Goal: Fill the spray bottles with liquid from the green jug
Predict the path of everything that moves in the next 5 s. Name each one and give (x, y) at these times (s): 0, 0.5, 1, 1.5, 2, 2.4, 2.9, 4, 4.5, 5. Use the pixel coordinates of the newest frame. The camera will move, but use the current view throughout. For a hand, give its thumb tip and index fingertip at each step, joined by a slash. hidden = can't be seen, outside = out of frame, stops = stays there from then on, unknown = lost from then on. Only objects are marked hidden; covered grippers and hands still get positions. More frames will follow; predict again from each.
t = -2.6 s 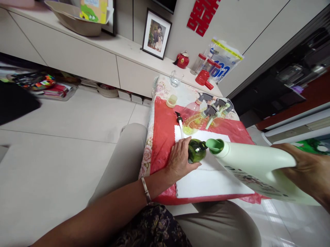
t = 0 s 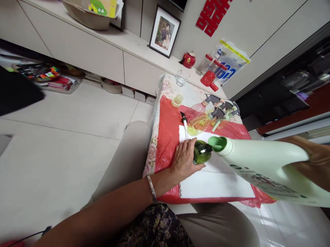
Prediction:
pale green detergent jug: hidden (271, 171) (272, 174) (271, 178) (269, 176) (269, 177) (270, 176) (273, 176) stops

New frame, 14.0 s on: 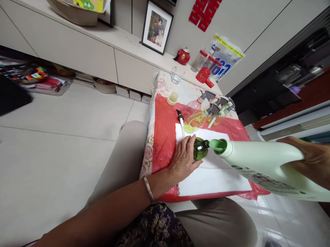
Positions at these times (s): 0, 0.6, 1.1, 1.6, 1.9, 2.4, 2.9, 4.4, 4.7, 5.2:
pale green detergent jug: (271, 169) (272, 169) (272, 169) (272, 170) (272, 170) (272, 170) (272, 169) (294, 143) (257, 134) (238, 129)
dark green round bottle: (200, 149) (200, 149) (200, 149) (200, 149) (200, 149) (200, 149) (200, 149) (197, 149) (196, 150) (193, 148)
left hand: (200, 160)/(197, 136) (199, 160)/(197, 136) (200, 161)/(196, 135) (200, 161)/(197, 136) (199, 160)/(196, 136) (199, 160)/(197, 136) (199, 160)/(197, 136) (196, 162)/(192, 136) (197, 161)/(192, 136) (196, 160)/(186, 135)
right hand: (286, 161)/(279, 149) (287, 160)/(278, 148) (287, 162)/(277, 148) (288, 161)/(279, 148) (287, 161)/(278, 149) (286, 161)/(278, 148) (287, 161)/(278, 148) (313, 152)/(319, 153) (267, 137)/(262, 140) (239, 138)/(243, 135)

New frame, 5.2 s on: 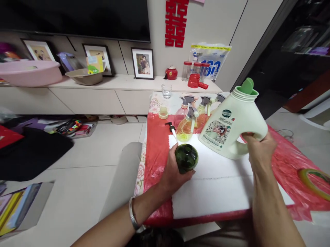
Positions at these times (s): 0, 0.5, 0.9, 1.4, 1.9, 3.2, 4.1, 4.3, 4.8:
dark green round bottle: (186, 158) (212, 169) (211, 165) (217, 158) (214, 159) (209, 157) (218, 161) stops
dark pump head with white tube: (173, 130) (173, 130) (173, 130) (173, 130) (173, 130) (173, 135) (214, 151) (239, 156) (296, 153)
left hand: (192, 171)/(177, 145) (224, 195)/(199, 147) (224, 186)/(199, 144) (180, 171)/(172, 148) (180, 179)/(175, 155) (171, 131)/(174, 133) (220, 150)/(220, 149) (244, 152)/(246, 156) (211, 157)/(208, 148)

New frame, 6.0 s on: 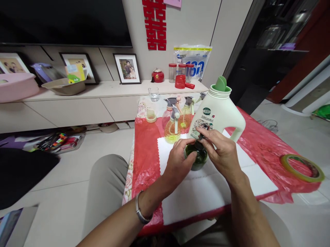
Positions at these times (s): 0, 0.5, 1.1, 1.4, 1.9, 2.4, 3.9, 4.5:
left hand: (194, 152)/(196, 141) (197, 150)/(197, 141) (204, 160)/(198, 142) stops
right hand: (205, 139)/(195, 129) (202, 143)/(199, 128) (197, 149)/(198, 143) (197, 148)/(199, 143) (195, 150)/(199, 144) (201, 147)/(200, 143) (196, 148)/(201, 145) (198, 150)/(200, 141)

